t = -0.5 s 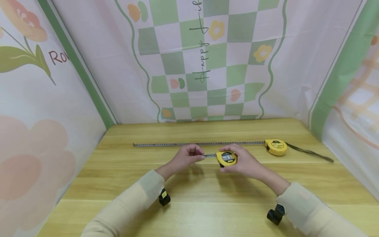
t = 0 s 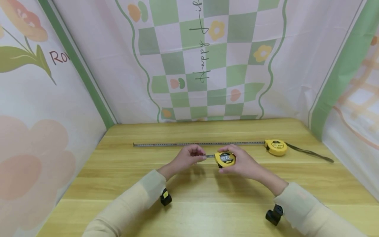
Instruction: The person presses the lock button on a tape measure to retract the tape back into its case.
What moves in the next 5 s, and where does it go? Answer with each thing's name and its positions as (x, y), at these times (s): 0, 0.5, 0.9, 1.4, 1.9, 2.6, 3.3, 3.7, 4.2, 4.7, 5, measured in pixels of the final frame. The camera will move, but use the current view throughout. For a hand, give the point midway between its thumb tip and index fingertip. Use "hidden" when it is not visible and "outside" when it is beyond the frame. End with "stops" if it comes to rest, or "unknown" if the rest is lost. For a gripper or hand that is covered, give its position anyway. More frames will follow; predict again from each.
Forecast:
yellow tape measure with black and silver label: (225, 159) (224, 160) (223, 161) (222, 162) (221, 162) (219, 162) (214, 164) (213, 166) (211, 166) stops
left hand: (213, 157) (215, 157) (216, 158) (218, 159) (218, 159) (217, 159) (215, 163) (213, 165) (212, 165) stops
right hand: (226, 161) (225, 162) (225, 163) (223, 164) (222, 164) (221, 163) (217, 166) (216, 168) stops

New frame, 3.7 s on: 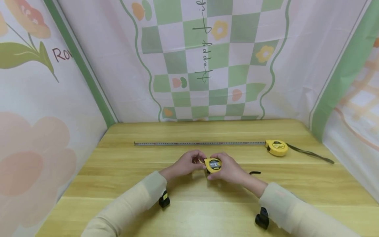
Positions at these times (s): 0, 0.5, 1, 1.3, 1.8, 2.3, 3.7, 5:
left hand: (214, 164) (213, 165) (212, 165) (211, 167) (211, 168) (211, 168) (207, 162) (170, 144)
right hand: (217, 168) (217, 168) (216, 169) (216, 170) (215, 171) (215, 171) (223, 162) (258, 143)

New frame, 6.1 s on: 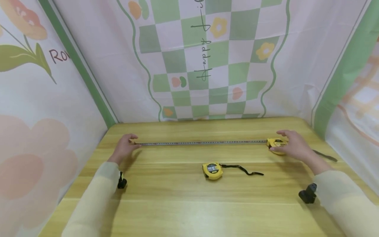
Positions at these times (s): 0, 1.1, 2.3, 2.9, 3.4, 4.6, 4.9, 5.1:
yellow tape measure with yellow and black label: (277, 145) (277, 145) (276, 144) (278, 143) (282, 139) (292, 133) stops
left hand: (147, 142) (146, 145) (143, 144) (144, 142) (143, 141) (139, 135) stops
right hand: (281, 140) (279, 144) (278, 144) (281, 143) (284, 140) (291, 136) stops

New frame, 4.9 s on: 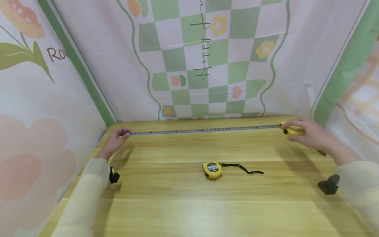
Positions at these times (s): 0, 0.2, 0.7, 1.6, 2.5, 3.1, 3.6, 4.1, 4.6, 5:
left hand: (138, 132) (137, 131) (137, 130) (143, 131) (144, 131) (144, 131) (145, 130) (146, 129) stops

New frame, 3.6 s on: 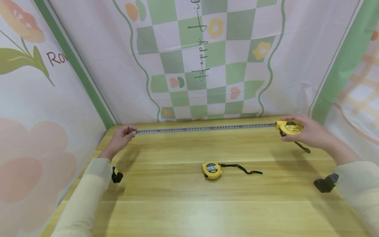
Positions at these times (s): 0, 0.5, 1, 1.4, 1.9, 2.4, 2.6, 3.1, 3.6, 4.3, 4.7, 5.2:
yellow tape measure with yellow and black label: (289, 128) (287, 128) (285, 128) (285, 128) (283, 128) (282, 127) (282, 127) (282, 127) (282, 127) (280, 127) stops
left hand: (144, 131) (146, 131) (148, 131) (148, 131) (150, 131) (153, 130) (154, 130) (154, 130) (154, 130) (156, 130) (158, 129) (159, 130)
right hand: (289, 129) (287, 129) (284, 129) (284, 129) (283, 129) (281, 128) (282, 128) (281, 128) (282, 127) (280, 127) stops

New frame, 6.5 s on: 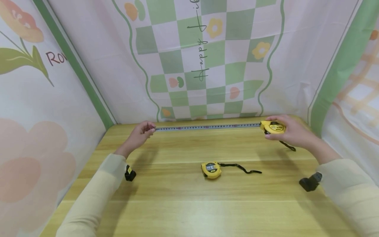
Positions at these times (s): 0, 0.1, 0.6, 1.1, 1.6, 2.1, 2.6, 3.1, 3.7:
yellow tape measure with yellow and black label: (274, 128) (273, 128) (271, 128) (269, 128) (268, 128) (267, 128) (267, 128) stops
right hand: (273, 128) (272, 128) (271, 128) (269, 128) (268, 129) (267, 129) stops

